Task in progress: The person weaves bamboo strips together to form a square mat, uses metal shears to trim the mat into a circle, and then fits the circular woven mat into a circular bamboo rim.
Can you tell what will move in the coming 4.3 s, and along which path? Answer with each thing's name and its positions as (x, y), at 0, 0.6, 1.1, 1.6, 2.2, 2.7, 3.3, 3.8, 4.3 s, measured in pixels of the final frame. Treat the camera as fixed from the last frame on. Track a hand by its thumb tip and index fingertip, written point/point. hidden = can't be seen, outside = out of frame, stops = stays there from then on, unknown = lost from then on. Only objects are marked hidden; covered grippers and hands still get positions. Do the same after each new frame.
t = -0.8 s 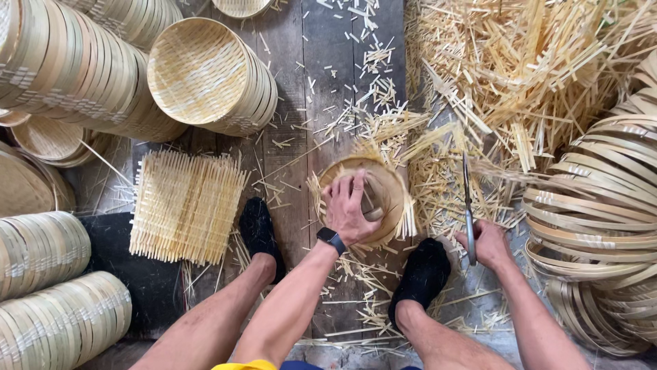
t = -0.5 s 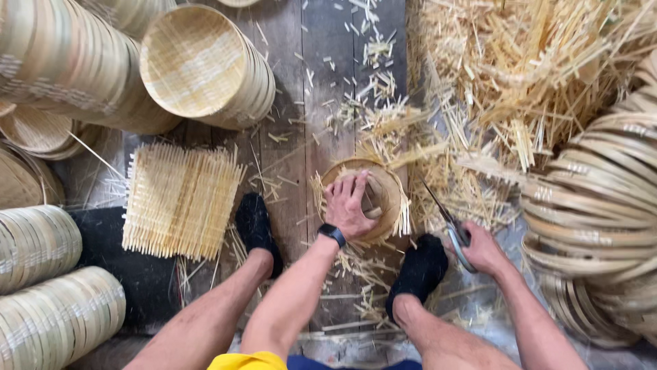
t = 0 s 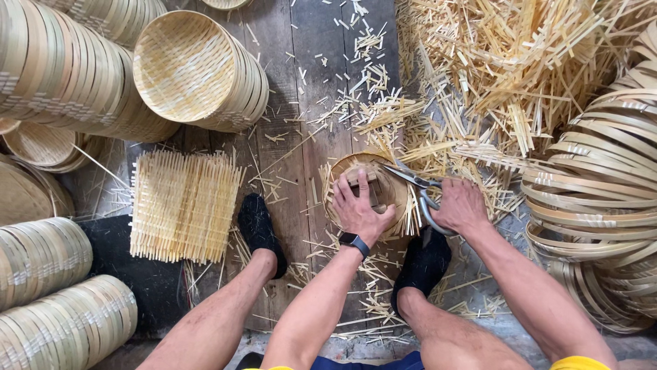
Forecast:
metal shears: (422, 188) (428, 187) (428, 183) (426, 178) (415, 172) (410, 172) (412, 176) (417, 180) (411, 177)
left hand: (391, 208)/(361, 168) (385, 218)/(374, 171) (389, 201)/(355, 164) (395, 199)/(362, 163) (389, 215)/(376, 171) (379, 226)/(390, 185) (388, 205)/(364, 164) (379, 220)/(377, 172) (380, 217)/(364, 167)
right hand: (428, 202)/(450, 192) (452, 182)/(459, 189) (453, 184)/(458, 187) (451, 182)/(458, 185) (423, 176)/(446, 171) (435, 172)/(442, 173) (440, 178)/(446, 177) stops

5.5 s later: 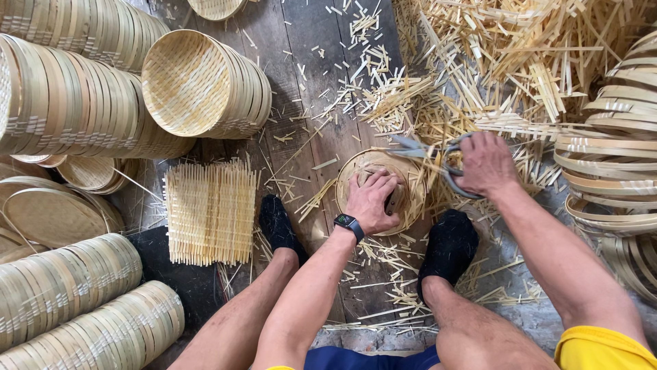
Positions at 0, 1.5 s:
metal shears: (437, 156) (495, 139)
left hand: (395, 216)/(397, 178) (390, 176)/(366, 160)
right hand: (457, 172)/(471, 151) (479, 170)/(524, 156)

